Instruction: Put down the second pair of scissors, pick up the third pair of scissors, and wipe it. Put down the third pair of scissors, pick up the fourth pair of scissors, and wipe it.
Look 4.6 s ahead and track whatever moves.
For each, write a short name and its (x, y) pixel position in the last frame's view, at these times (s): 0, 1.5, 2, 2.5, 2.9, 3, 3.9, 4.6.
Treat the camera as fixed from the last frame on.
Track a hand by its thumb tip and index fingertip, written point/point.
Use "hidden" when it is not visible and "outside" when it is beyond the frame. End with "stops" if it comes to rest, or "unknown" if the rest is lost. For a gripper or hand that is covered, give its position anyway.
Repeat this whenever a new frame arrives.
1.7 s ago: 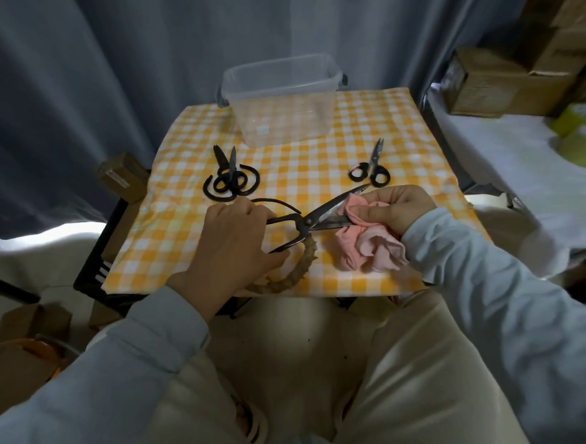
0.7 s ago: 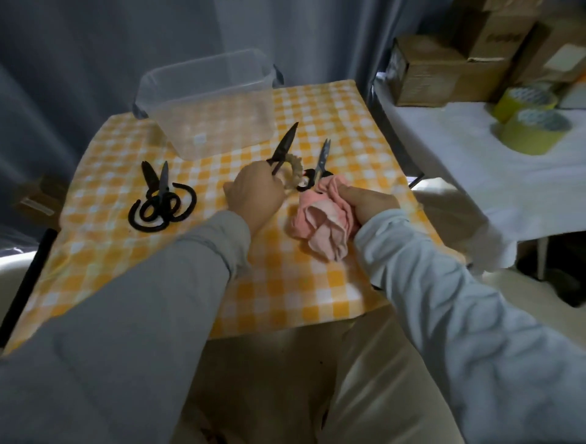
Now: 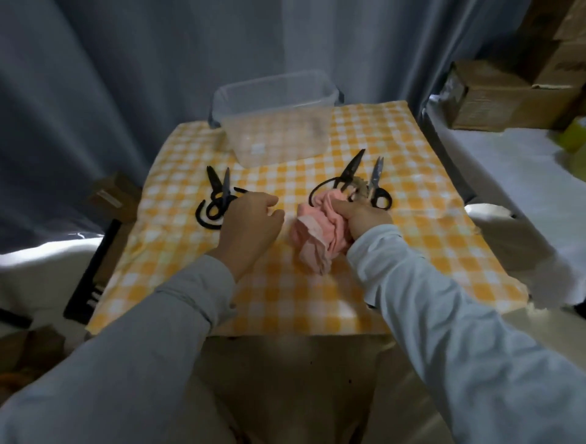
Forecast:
small black-handled silver scissors: (225, 195) (231, 249) (233, 286) (240, 309) (230, 307) (230, 308) (237, 221) (230, 190)
pink cloth: (320, 229) (270, 312) (299, 345) (303, 301) (320, 356) (330, 342) (279, 296) (333, 227)
left hand: (280, 204)/(273, 193) (215, 278)/(223, 271) (229, 309)/(236, 315) (235, 317)/(245, 340) (225, 315)/(232, 331) (225, 316)/(231, 332) (236, 227)/(242, 242) (334, 190)/(310, 192)
right hand: (326, 198)/(329, 207) (243, 279)/(248, 279) (266, 318)/(262, 307) (284, 257)/(269, 246) (276, 325)/(270, 317) (285, 306)/(281, 308) (246, 250)/(251, 250) (337, 186)/(338, 185)

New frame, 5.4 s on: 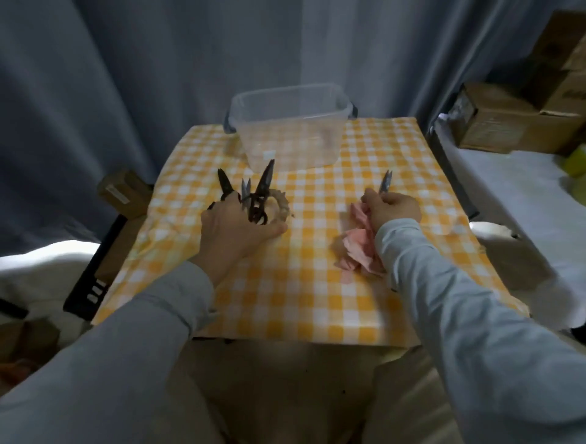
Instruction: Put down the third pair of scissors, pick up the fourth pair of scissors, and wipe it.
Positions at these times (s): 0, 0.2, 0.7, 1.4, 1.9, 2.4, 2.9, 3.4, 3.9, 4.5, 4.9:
large scissors with wrapped handle: (260, 195) (243, 204) stops
black-handled scissors with pink trim: (385, 186) (383, 189) (358, 226) (346, 240) (285, 261) (267, 310) (260, 310) (267, 321) (270, 323) (270, 318) (275, 318)
pink cloth: (362, 244) (363, 256) (375, 303) (386, 323) (351, 354) (323, 306) (282, 374) (288, 375) (292, 370) (285, 360) (288, 362)
left hand: (291, 223)/(254, 210) (274, 227)/(236, 208) (296, 229)/(304, 225) (338, 276)/(340, 267) (261, 315)/(273, 301) (252, 332)/(258, 351) (259, 347)/(257, 371) (258, 358)/(262, 370) (258, 354)/(262, 363) (255, 347)/(256, 360) (261, 346)/(262, 369)
right hand: (367, 191)/(359, 203) (361, 213)/(374, 207) (344, 265)/(333, 264) (351, 273)/(360, 278) (309, 300)/(311, 297) (313, 279)/(309, 256) (262, 349)/(250, 344) (257, 338)/(250, 329) (264, 329)/(253, 313) (259, 307)/(264, 301) (260, 307)/(265, 303)

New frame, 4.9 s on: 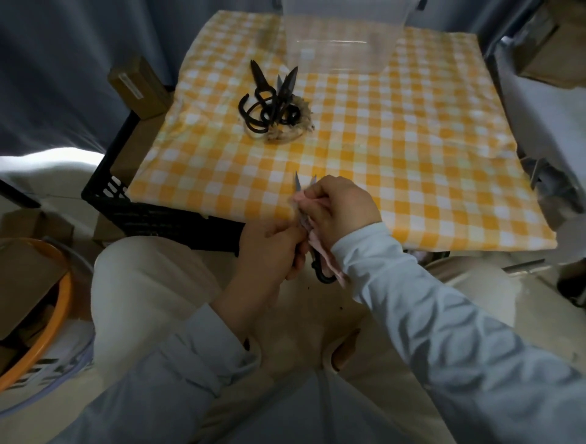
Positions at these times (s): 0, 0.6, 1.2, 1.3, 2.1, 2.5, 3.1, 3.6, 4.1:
black-handled scissors with pink trim: (304, 220) (299, 195) (308, 202) (313, 200) (317, 191) (320, 204) (313, 198) (317, 175) (303, 202)
pink cloth: (322, 249) (326, 240) (330, 235) (337, 227) (336, 242) (339, 242) (378, 260) (362, 251) (400, 211)
left hand: (300, 229)/(304, 244) (297, 217)/(300, 232) (303, 212)/(314, 232) (308, 210)/(319, 227) (314, 213)/(322, 210) (317, 215)/(330, 215) (309, 209)/(311, 205) (309, 207)/(319, 224) (296, 202)/(303, 200)
right hand: (302, 194)/(304, 193) (297, 207)/(297, 206) (302, 190)/(305, 191) (314, 184)/(319, 187) (315, 205)/(321, 205) (319, 188)/(326, 191) (340, 229)/(349, 210) (338, 212)/(349, 199) (390, 142)/(395, 141)

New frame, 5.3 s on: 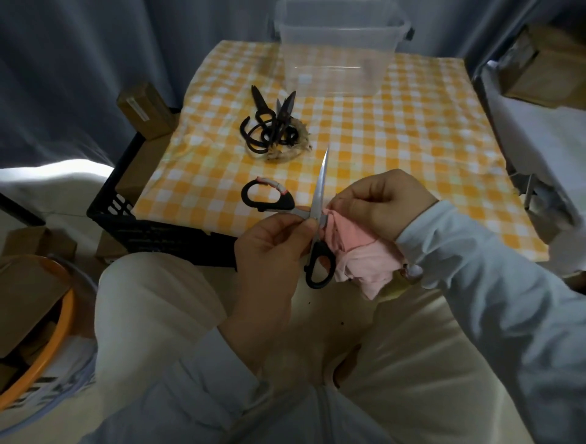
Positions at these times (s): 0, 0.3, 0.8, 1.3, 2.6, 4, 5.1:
black-handled scissors with pink trim: (315, 215) (313, 215) (313, 217) (316, 214) (304, 209) (286, 201) (290, 200)
pink cloth: (360, 253) (352, 249) (348, 261) (356, 260) (343, 257) (393, 219) (349, 253)
left hand: (311, 221)/(318, 223) (310, 223)/(315, 226) (311, 225)/(322, 230) (314, 222)/(324, 226) (302, 217)/(306, 214) (283, 207)/(285, 206) (288, 205)/(292, 203)
right hand: (328, 200)/(321, 205) (345, 240)/(325, 205) (317, 222)/(320, 217) (323, 218)/(328, 216) (311, 214)/(314, 209) (374, 174)/(368, 157) (337, 212)/(338, 203)

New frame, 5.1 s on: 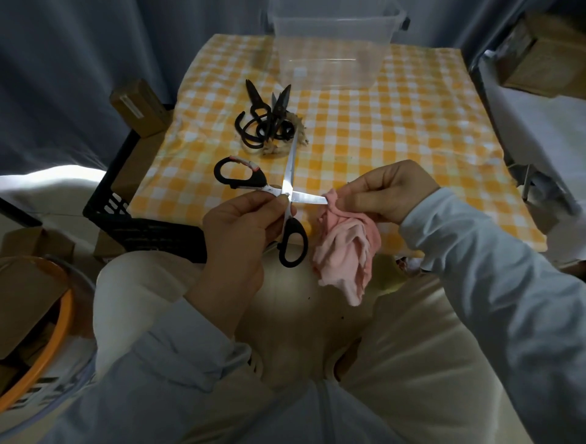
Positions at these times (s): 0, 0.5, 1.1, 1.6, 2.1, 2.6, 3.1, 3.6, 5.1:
black-handled scissors with pink trim: (287, 195) (292, 196) (292, 197) (275, 183) (293, 185) (300, 194) (304, 199) (307, 197) (304, 192)
pink cloth: (346, 247) (354, 256) (365, 258) (369, 228) (345, 232) (341, 241) (342, 247) (347, 252) (347, 262)
left hand: (284, 200)/(288, 198) (288, 201)/(292, 201) (285, 201)/(286, 199) (271, 189)/(274, 186) (289, 191)/(295, 191) (296, 199)/(298, 200) (300, 207)/(299, 206) (306, 203)/(311, 203) (304, 196)/(304, 195)
right hand: (334, 206)/(334, 197) (345, 206)/(342, 207) (354, 207)/(354, 211) (366, 182)/(361, 180) (343, 198)/(336, 183) (325, 202)/(325, 194) (322, 208)/(321, 199) (313, 192)/(312, 199) (306, 187)/(320, 210)

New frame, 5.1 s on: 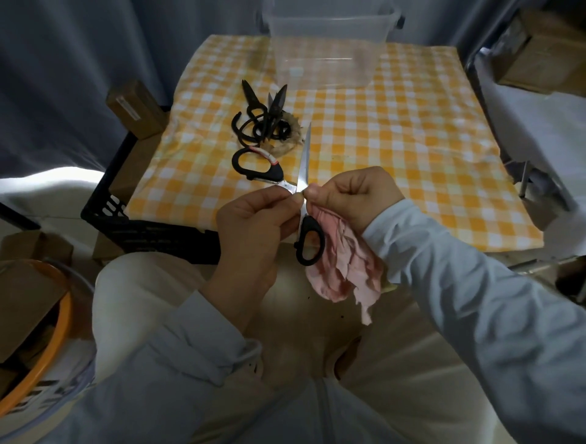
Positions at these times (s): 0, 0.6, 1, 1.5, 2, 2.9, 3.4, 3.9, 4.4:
black-handled scissors with pink trim: (300, 191) (300, 193) (301, 192) (301, 189) (301, 190) (298, 185) (288, 184) (288, 186) (297, 186)
pink cloth: (344, 261) (338, 244) (342, 244) (344, 240) (343, 234) (351, 233) (355, 230) (354, 231) (349, 238)
left hand: (301, 195)/(300, 195) (296, 198)/(295, 195) (296, 198)/(295, 194) (294, 197)/(293, 190) (295, 197)/(296, 192) (294, 191)/(295, 189) (283, 188)/(283, 189) (286, 191)/(286, 191) (291, 191)/(292, 189)
right hand: (302, 187)/(317, 209) (325, 206)/(320, 201) (335, 207)/(326, 201) (344, 209)/(331, 199) (349, 211)/(331, 194) (356, 212)/(339, 189) (359, 204)/(348, 187) (352, 193)/(343, 181) (344, 200)/(340, 189)

